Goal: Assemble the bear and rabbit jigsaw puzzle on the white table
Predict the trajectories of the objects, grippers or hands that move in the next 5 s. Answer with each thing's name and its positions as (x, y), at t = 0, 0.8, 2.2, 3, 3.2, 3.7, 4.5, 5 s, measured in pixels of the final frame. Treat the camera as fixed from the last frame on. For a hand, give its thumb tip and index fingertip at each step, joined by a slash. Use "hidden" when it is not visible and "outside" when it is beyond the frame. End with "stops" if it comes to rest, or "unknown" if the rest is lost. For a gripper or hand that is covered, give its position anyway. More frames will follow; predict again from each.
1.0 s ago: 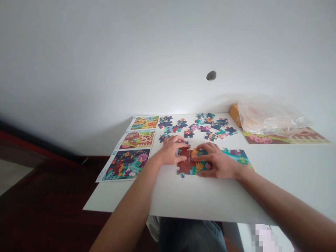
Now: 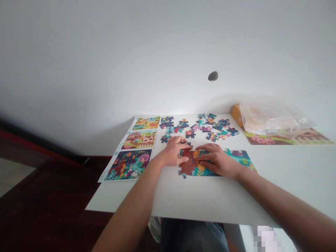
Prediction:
left hand: (187, 159)/(192, 150) (186, 153)/(191, 150) (187, 165)/(192, 148) (188, 163)/(193, 148) (188, 164)/(192, 148) (181, 150)/(190, 147) (182, 146)/(187, 146) (183, 147)/(187, 147)
right hand: (201, 163)/(194, 161) (203, 157)/(198, 157) (200, 177)/(195, 147) (200, 176)/(193, 150) (200, 176)/(193, 150) (200, 176)/(193, 151) (202, 155)/(200, 152) (202, 155)/(201, 152)

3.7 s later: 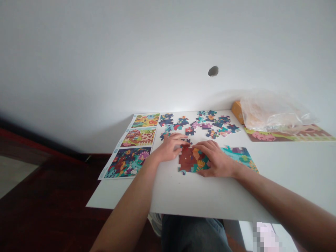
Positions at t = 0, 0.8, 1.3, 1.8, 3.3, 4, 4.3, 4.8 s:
left hand: (181, 148)/(190, 144) (182, 143)/(186, 144) (182, 144)/(187, 145) (183, 146)/(187, 144) (188, 159)/(192, 149) (189, 160)/(192, 144) (189, 160)/(192, 144) (188, 157)/(192, 144)
right hand: (199, 173)/(192, 148) (202, 152)/(200, 149) (202, 152)/(200, 149) (202, 153)/(200, 149) (200, 160)/(198, 150) (199, 170)/(193, 150) (209, 144)/(209, 138) (212, 143)/(210, 139)

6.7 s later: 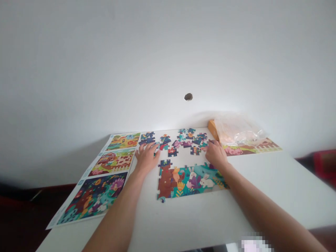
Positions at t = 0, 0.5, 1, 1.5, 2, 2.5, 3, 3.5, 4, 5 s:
dark blue puzzle piece: (209, 145) (209, 144) (209, 148) (197, 150) (179, 162) (178, 162) (178, 163) (176, 164) (175, 164) (176, 167)
left hand: (159, 152)/(161, 146) (168, 160)/(173, 152) (169, 163)/(175, 155) (172, 157)/(175, 152) (176, 160)/(179, 157) (173, 154)/(175, 157) (175, 158)/(177, 156) (175, 158)/(177, 155) (168, 155)/(171, 153) (170, 159)/(172, 160)
right hand: (209, 149)/(208, 146) (208, 148)/(211, 140) (207, 150)/(213, 141) (199, 146)/(203, 140) (186, 156)/(185, 155) (184, 158)/(183, 154) (182, 159)/(179, 156) (181, 161)/(179, 156) (182, 163)/(180, 161) (179, 170)/(177, 167)

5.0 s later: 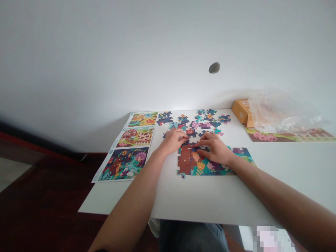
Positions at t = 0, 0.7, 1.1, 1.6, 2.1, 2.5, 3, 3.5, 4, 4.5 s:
dark blue puzzle piece: (195, 147) (202, 142) (204, 138) (204, 138) (204, 138) (204, 138) (204, 138) (204, 138) hidden hidden
left hand: (187, 139)/(189, 140) (185, 159)/(191, 139) (187, 162)/(191, 138) (186, 162)/(191, 137) (186, 153)/(190, 135) (183, 144)/(187, 134) (185, 148)/(185, 141) (185, 148)/(186, 140) (186, 150)/(187, 141) (187, 157)/(189, 140)
right hand: (198, 150)/(195, 147) (205, 142)/(202, 139) (195, 167)/(192, 144) (194, 174)/(188, 146) (194, 173)/(189, 147) (195, 175)/(189, 148) (195, 177)/(189, 151) (196, 160)/(193, 151) (197, 157)/(193, 151) (196, 157)/(193, 147)

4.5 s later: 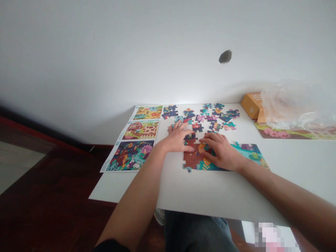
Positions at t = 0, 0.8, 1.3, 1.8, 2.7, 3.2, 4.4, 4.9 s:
right hand: (203, 151)/(199, 142) (202, 151)/(197, 143) (208, 146)/(199, 142) (213, 146)/(202, 145) (210, 153)/(198, 150) (210, 153)/(199, 149) (203, 153)/(198, 144) (203, 153)/(198, 143)

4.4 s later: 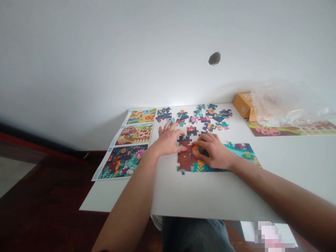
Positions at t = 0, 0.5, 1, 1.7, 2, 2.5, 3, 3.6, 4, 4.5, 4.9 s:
brown bear puzzle section: (184, 155) (184, 155) (187, 157) (188, 157) (188, 156) (188, 156) (187, 155) (182, 154) (183, 154) (180, 146) (180, 146)
left hand: (185, 149)/(183, 137) (185, 148)/(185, 136) (185, 157)/(192, 145) (186, 159)/(190, 145) (187, 161)/(190, 144) (186, 161)/(190, 143) (185, 161)/(190, 143) (181, 159)/(185, 141) (182, 158)/(186, 141) (190, 168)/(197, 153) (193, 169)/(201, 156)
right hand: (196, 155)/(191, 146) (197, 155)/(192, 145) (196, 154)/(192, 147) (196, 154)/(193, 147) (195, 158)/(193, 147) (192, 172)/(187, 146) (194, 170)/(188, 147) (193, 171)/(188, 147) (202, 153)/(196, 137) (210, 172)/(201, 142) (210, 175)/(198, 142)

